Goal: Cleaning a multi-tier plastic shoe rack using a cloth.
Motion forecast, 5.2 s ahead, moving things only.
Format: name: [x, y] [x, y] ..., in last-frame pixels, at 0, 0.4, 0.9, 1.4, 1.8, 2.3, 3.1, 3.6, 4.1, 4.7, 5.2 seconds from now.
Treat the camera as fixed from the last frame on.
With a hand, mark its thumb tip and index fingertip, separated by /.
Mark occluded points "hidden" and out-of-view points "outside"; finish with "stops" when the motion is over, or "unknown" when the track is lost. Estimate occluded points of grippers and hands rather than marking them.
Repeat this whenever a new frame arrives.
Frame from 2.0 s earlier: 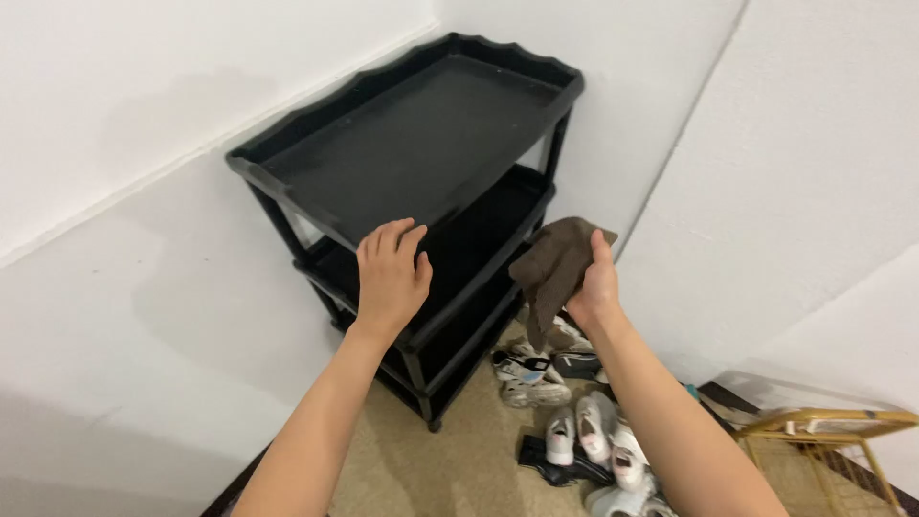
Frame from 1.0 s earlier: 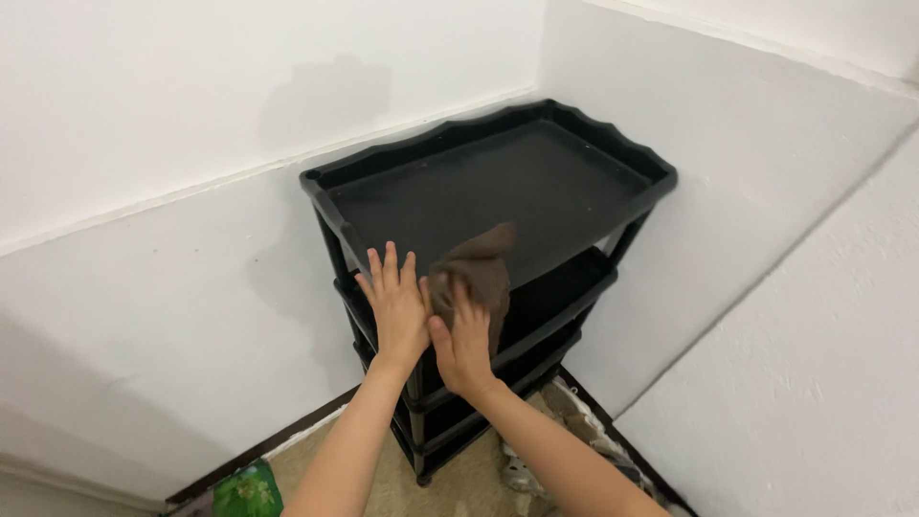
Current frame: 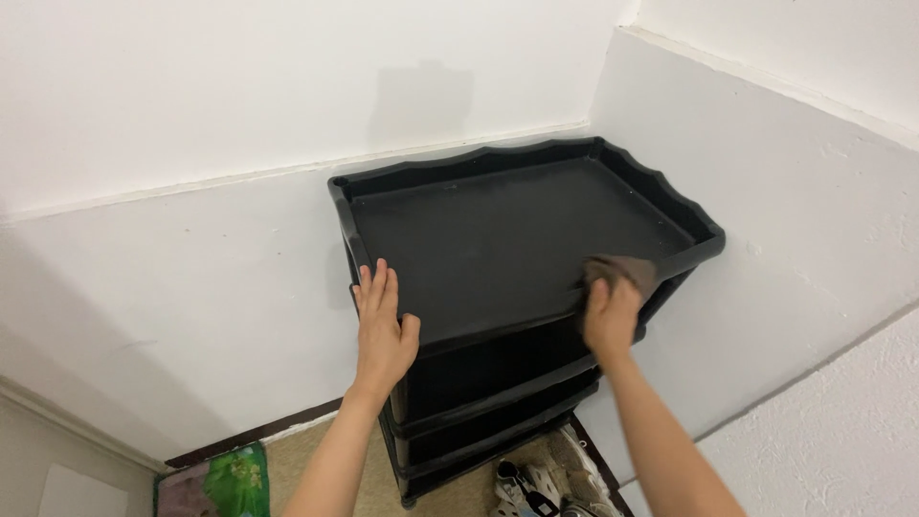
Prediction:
brown cleaning cloth: [617, 276] [565, 260] [441, 310] [431, 300] [414, 264] [388, 255] [402, 245] [391, 223] [390, 204] [416, 192] [459, 222]
left hand: [405, 315]/[388, 270] [381, 301]/[360, 288] [407, 318]/[366, 289] [384, 312]/[391, 300] [396, 314]/[394, 293] [426, 287]/[420, 270] [402, 257]/[364, 213] [377, 216]/[355, 179] [370, 189]/[364, 191] [399, 188]/[394, 169] [452, 238]/[441, 219]
right hand: [598, 282]/[612, 272] [598, 248]/[588, 244] [389, 342]/[393, 303] [380, 307]/[375, 280] [374, 267]/[378, 238] [430, 283]/[432, 263] [428, 314]/[442, 298] [415, 318]/[432, 307] [425, 311]/[440, 304] [433, 265]/[442, 245] [475, 208]/[458, 220]

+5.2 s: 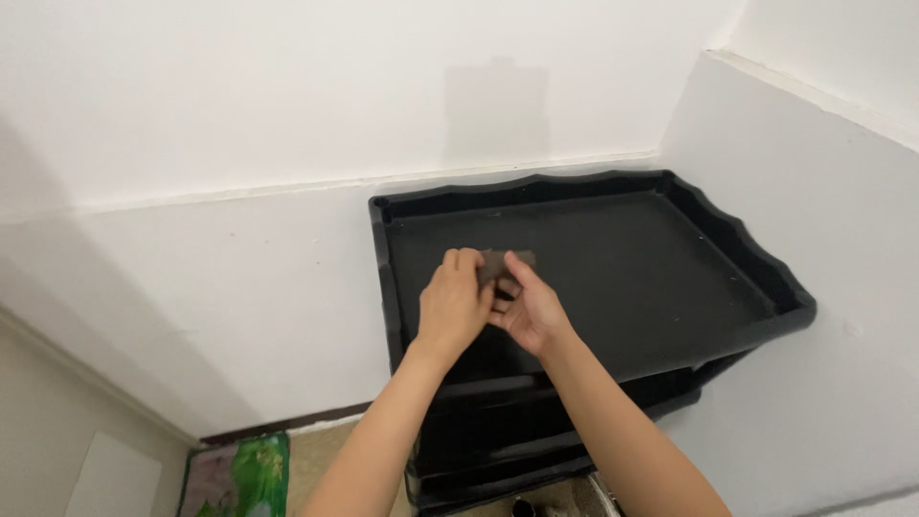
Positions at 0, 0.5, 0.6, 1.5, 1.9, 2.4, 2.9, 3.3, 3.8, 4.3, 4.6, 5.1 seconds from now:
brown cleaning cloth: [498, 267] [495, 313] [482, 319] [561, 310] [575, 252] [467, 300] [569, 277] [473, 232] [463, 252] [553, 220] [425, 248] [440, 241]
left hand: [488, 286]/[478, 264] [455, 312]/[445, 293] [447, 317]/[440, 303] [429, 346]/[417, 299] [432, 344]/[406, 296] [415, 331]/[401, 285] [419, 331]/[405, 284] [414, 321]/[402, 277] stops
right hand: [517, 253]/[497, 261] [487, 281]/[489, 279] [472, 300]/[480, 302] [588, 313]/[584, 307] [588, 237]/[587, 219] [438, 333]/[416, 302] [570, 276]/[549, 248] [476, 249]/[479, 216] [470, 298]/[439, 276] [559, 225]/[554, 210] [434, 261]/[424, 222] [413, 275]/[398, 246]

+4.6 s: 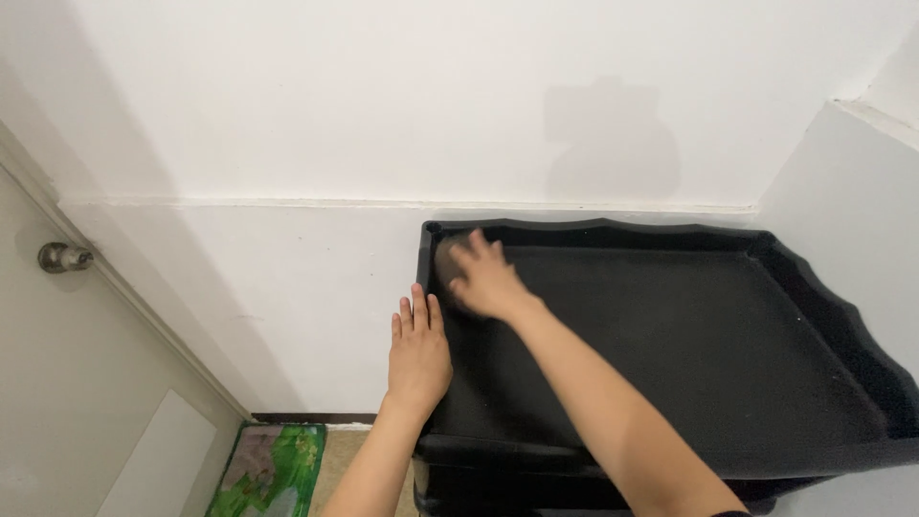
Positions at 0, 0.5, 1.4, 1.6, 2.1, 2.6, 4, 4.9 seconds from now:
brown cleaning cloth: [454, 267] [476, 262] [680, 268] [694, 305] [493, 303] [458, 289] [540, 327] [716, 325]
right hand: [461, 283]/[457, 242] [443, 293]/[435, 261] [658, 289]/[654, 268] [675, 270]/[685, 262] [515, 300]/[500, 276] [439, 303]/[432, 276] [532, 295]/[551, 255] [702, 360]/[704, 338]

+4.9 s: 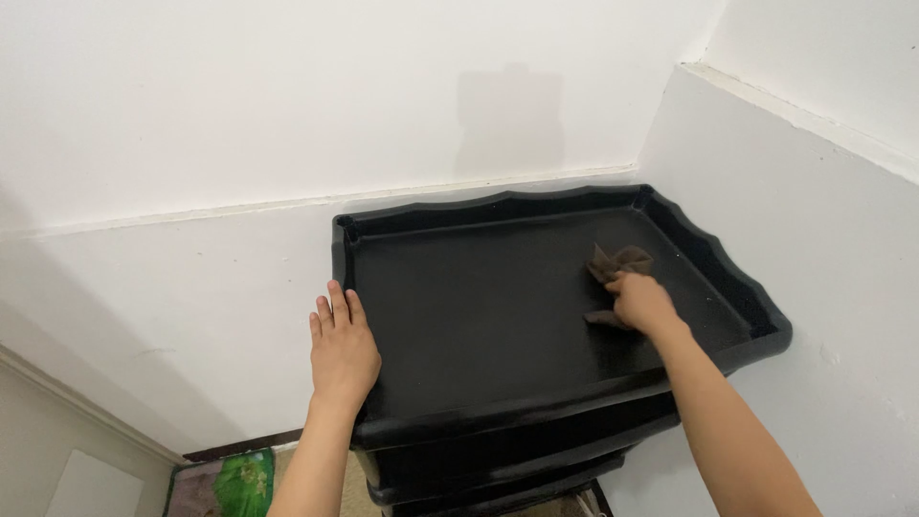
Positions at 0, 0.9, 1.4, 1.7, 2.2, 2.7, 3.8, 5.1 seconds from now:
brown cleaning cloth: [616, 276] [431, 367] [441, 384] [534, 375] [601, 370] [611, 374] [591, 397] [673, 312]
black multi-tier plastic shoe rack: [538, 345] [538, 345] [538, 345] [538, 345] [519, 375] [537, 374] [522, 377] [501, 348]
left hand: [355, 335]/[345, 291] [358, 336]/[345, 289] [359, 339]/[343, 288] [353, 347]/[343, 291] [368, 355]/[299, 327] [367, 382]/[347, 337] [324, 395]/[291, 353] [478, 381]/[465, 403]
right hand: [608, 308]/[608, 289] [361, 439]/[378, 392] [408, 423]/[444, 410] [524, 388]/[546, 392] [614, 410]/[610, 365] [630, 393]/[620, 374] [590, 438]/[591, 394] [679, 340]/[678, 334]

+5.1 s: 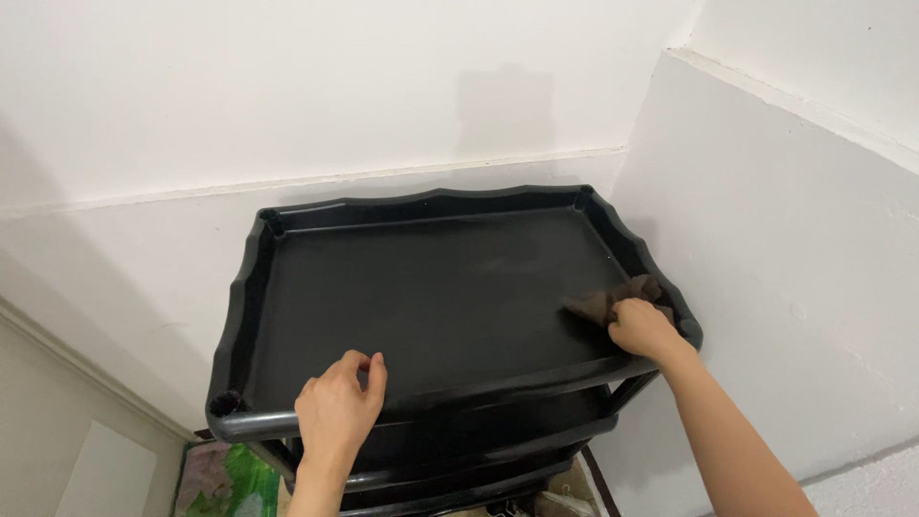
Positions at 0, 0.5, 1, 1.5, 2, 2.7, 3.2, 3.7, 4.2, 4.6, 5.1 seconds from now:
brown cleaning cloth: [615, 302] [598, 239] [565, 301] [557, 249] [548, 226] [465, 208] [506, 192] [587, 196] [604, 233] [636, 270] [628, 322]
left hand: [376, 355]/[365, 376] [378, 355]/[368, 369] [461, 369]/[441, 387] [460, 384]/[448, 397] [460, 390]/[449, 404] [463, 389]/[452, 402] [459, 387]/[449, 393] [451, 379]/[444, 389] [449, 362]/[439, 378] [442, 353]/[431, 373] [445, 353]/[435, 374]
right hand: [616, 330]/[620, 324] [617, 237]/[613, 218] [551, 322]/[563, 296] [540, 262]/[575, 231] [519, 238]/[556, 217] [467, 199]/[469, 183] [505, 212]/[482, 184] [585, 210]/[584, 205] [604, 258]/[608, 253] [623, 306]/[631, 300] [613, 314]/[630, 327]

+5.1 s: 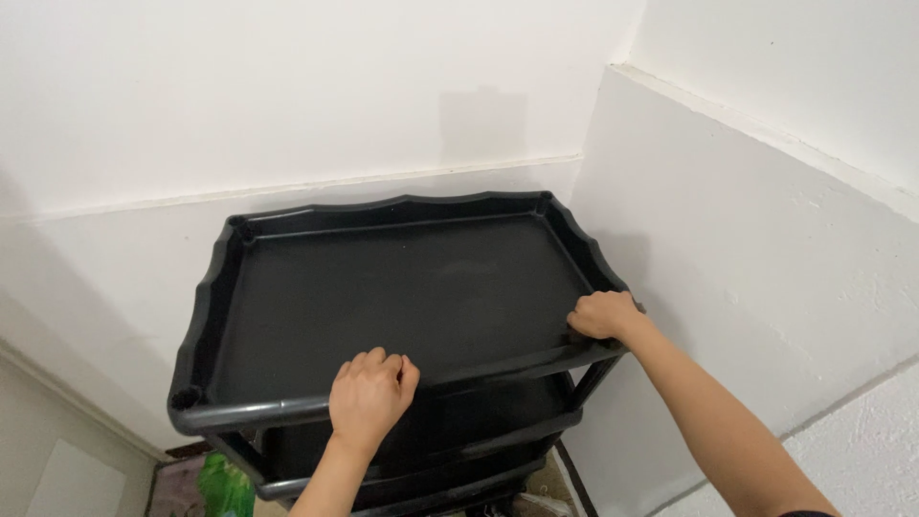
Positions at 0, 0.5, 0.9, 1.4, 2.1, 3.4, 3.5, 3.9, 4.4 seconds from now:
brown cleaning cloth: [592, 325] [516, 337] [461, 350] [515, 421] outside outside outside outside outside
left hand: [405, 358]/[395, 379] [407, 357]/[396, 382] [413, 366]/[397, 377] [321, 447]/[310, 400] outside outside outside outside outside
right hand: [577, 317]/[595, 329] [508, 323]/[512, 329] [463, 327]/[460, 344] [549, 384]/[521, 383] outside outside outside outside outside

